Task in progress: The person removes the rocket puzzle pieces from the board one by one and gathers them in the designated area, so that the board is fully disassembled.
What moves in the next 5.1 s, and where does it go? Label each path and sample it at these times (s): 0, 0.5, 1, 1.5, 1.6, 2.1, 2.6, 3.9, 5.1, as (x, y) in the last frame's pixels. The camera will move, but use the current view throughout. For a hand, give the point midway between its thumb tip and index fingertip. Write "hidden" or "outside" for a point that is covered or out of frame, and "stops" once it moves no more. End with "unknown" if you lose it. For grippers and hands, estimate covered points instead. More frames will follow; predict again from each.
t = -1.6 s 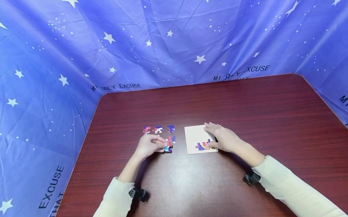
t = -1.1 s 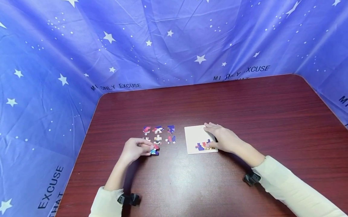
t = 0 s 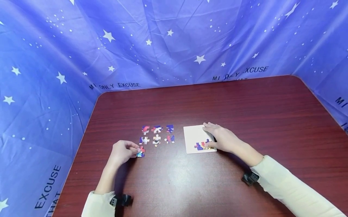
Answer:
left hand: (141, 151) (141, 151) (141, 151) (151, 143) (156, 141) (186, 140) (198, 143) (202, 146) (200, 141)

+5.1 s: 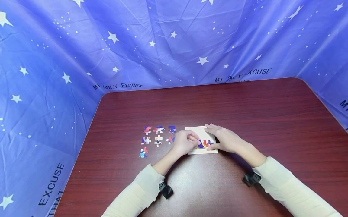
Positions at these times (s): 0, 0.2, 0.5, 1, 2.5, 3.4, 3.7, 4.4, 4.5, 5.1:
purple and orange puzzle piece: (202, 144) (202, 144) (201, 144) (197, 145) (186, 148) (167, 157) (161, 157) (158, 153) stops
left hand: (202, 142) (201, 142) (200, 142) (196, 143) (184, 147) (165, 155) (158, 155) (155, 153) stops

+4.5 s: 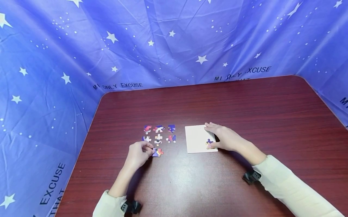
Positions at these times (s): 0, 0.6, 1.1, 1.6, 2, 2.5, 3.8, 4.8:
left hand: (155, 152) (155, 151) (162, 143) (186, 136) (200, 137) (209, 144) (212, 143) (206, 139)

